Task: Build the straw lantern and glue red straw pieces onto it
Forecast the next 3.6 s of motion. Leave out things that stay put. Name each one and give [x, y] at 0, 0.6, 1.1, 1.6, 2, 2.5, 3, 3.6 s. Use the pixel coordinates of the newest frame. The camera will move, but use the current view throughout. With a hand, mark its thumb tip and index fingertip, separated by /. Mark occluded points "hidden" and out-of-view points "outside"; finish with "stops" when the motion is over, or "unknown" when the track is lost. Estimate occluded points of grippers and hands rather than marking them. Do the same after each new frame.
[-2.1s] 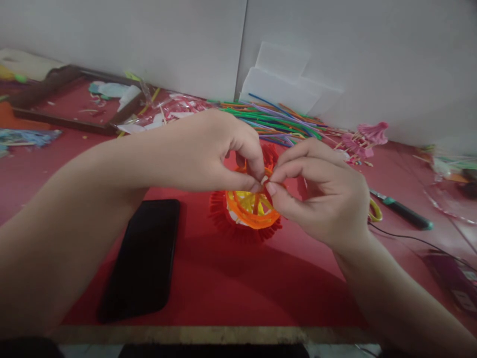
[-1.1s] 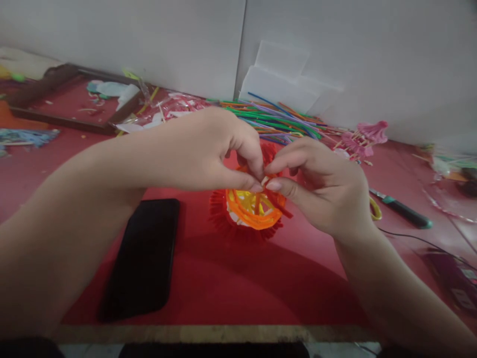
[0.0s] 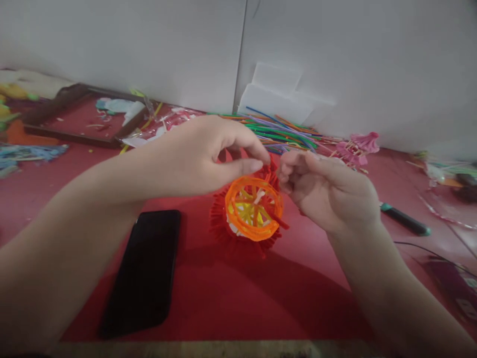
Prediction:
short red straw piece: [274, 216] [274, 216] [274, 216] [274, 216] [274, 216] [274, 216] [274, 216] [261, 211]
left hand: [258, 168]/[267, 171] [270, 147]/[263, 157] [255, 126]/[247, 148] [240, 132]/[241, 118] [270, 154]/[273, 156] [271, 152]/[273, 156] [232, 131]/[230, 147] [223, 125]/[237, 137]
right hand: [306, 153]/[283, 161] [306, 172]/[271, 152] [304, 168]/[284, 146] [278, 184]/[289, 181] [302, 155]/[294, 158] [301, 156]/[283, 149] [300, 161]/[288, 145] [273, 217]/[272, 213]

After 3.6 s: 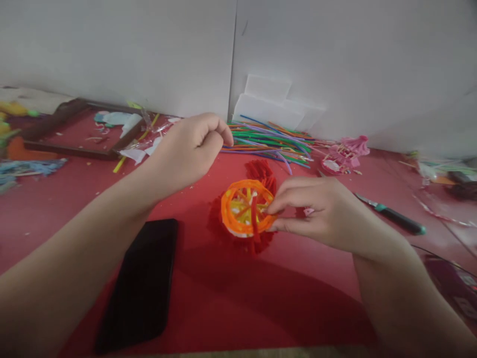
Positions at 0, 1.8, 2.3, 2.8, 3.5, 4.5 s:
orange, yellow and red straw lantern: [246, 212] [245, 206] [249, 210] [250, 211] [250, 211] [240, 199]
pink hot glue gun: [309, 211] hidden [328, 240] [325, 241] [324, 235] [329, 239]
short red straw piece: [255, 219] [243, 211] [241, 212] [243, 212] [243, 211] [233, 200]
left hand: [217, 137]/[230, 147] [244, 236]/[230, 188] [237, 234]/[235, 190] [239, 234]/[235, 193] [238, 235]/[235, 193] [233, 222]/[224, 185]

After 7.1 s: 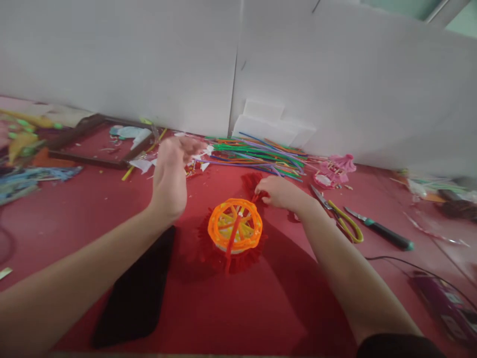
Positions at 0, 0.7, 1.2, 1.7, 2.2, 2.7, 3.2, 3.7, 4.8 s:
short red straw piece: [256, 197] [260, 180] [254, 175] [272, 175] [269, 181] [272, 176] [277, 194] [259, 189] [259, 226]
right hand: [264, 196]/[256, 196] [260, 179]/[258, 174] [256, 174]/[254, 171] [253, 178]/[259, 177] [270, 187]/[275, 187] [270, 185]/[271, 178] [262, 201]/[265, 201] [268, 196]/[271, 196] [270, 234]/[270, 239]

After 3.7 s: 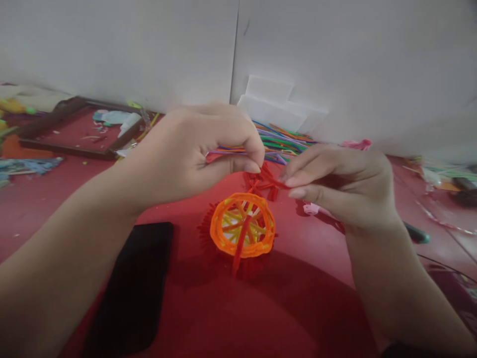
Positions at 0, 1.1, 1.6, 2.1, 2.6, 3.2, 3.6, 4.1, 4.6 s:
short red straw piece: [275, 182] [271, 226] [266, 228] [269, 226] [270, 228] [260, 219] stops
left hand: [258, 163]/[255, 170] [249, 227]/[260, 207] [251, 228]/[256, 215] [251, 226]/[245, 217] [250, 227]/[247, 218] [252, 228]/[253, 219] stops
right hand: [286, 190]/[292, 191] [285, 235]/[287, 242] [285, 239]/[279, 250] [292, 236]/[284, 249] [285, 227]/[282, 224] [265, 219]/[267, 223] [261, 221]/[263, 227] stops

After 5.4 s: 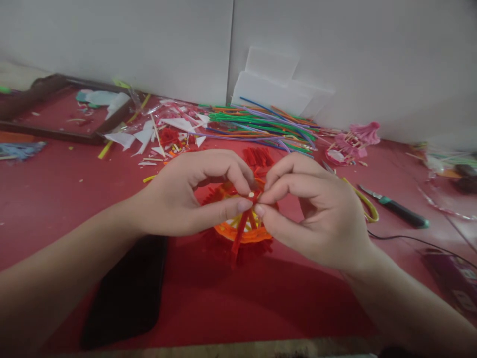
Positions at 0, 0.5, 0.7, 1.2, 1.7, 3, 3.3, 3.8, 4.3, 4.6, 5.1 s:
orange, yellow and red straw lantern: [243, 217] [243, 217] [243, 217] [243, 217] [243, 213] [240, 210] [240, 210] [240, 202] [232, 195] [233, 197] [224, 204]
short red straw piece: [239, 234] [239, 234] [239, 234] [239, 234] [239, 234] [233, 217] [229, 216] [223, 191] [224, 196] [217, 205] [207, 200]
short red straw piece: [257, 203] [257, 203] [257, 203] [256, 203] [269, 215] [261, 211] [261, 218] [243, 209] [250, 186] [213, 173] [215, 175]
left hand: [254, 210]/[250, 205] [254, 211]/[250, 205] [254, 210]/[250, 205] [255, 211]/[252, 206] [225, 274]/[257, 172] [226, 230]/[253, 189] [224, 225]/[258, 174] [206, 192]/[236, 166] [231, 172]/[243, 157] [230, 191]/[248, 158] [148, 198]/[207, 153]
right hand: [260, 205]/[265, 215] [262, 204]/[266, 214] [262, 204]/[264, 211] [258, 202]/[261, 211] [284, 201]/[266, 195] [286, 232]/[281, 246] [279, 244]/[275, 207] [267, 218]/[266, 215] [261, 217]/[256, 200] [267, 207]/[258, 204] [300, 194]/[293, 180]

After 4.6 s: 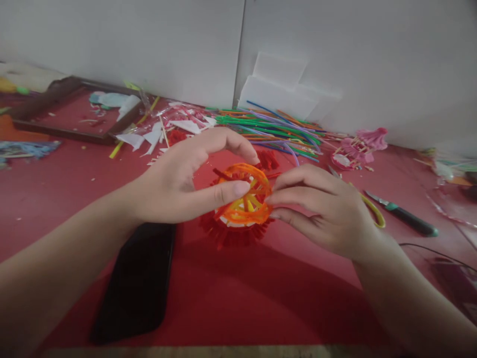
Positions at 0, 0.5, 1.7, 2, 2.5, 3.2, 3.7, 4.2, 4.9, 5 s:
orange, yellow and red straw lantern: [243, 200] [235, 207] [245, 210] [244, 212] [243, 211] [244, 212] [244, 212] [237, 202] stops
pink hot glue gun: [325, 200] [325, 200] [337, 261] [323, 259] [320, 256] [322, 257] [322, 246] [346, 259] stops
short red straw piece: [224, 176] [227, 178] [237, 186] [235, 188] [235, 187] [234, 187] [235, 186] [225, 180] [225, 185] [225, 185]
left hand: [241, 193]/[258, 162] [168, 199]/[218, 156] [240, 256]/[231, 200] [240, 260]/[230, 204] [241, 260]/[231, 207] [242, 257]/[236, 206] [242, 257]/[236, 205] [237, 240]/[228, 192] [238, 245]/[223, 195] [237, 244]/[222, 195]
right hand: [276, 210]/[267, 207] [307, 198]/[300, 183] [309, 242]/[305, 227] [309, 240]/[301, 230] [307, 238]/[302, 233] [302, 238]/[302, 234] [303, 234]/[302, 231] [323, 248]/[317, 238] [325, 259]/[322, 243] [325, 257]/[323, 243]

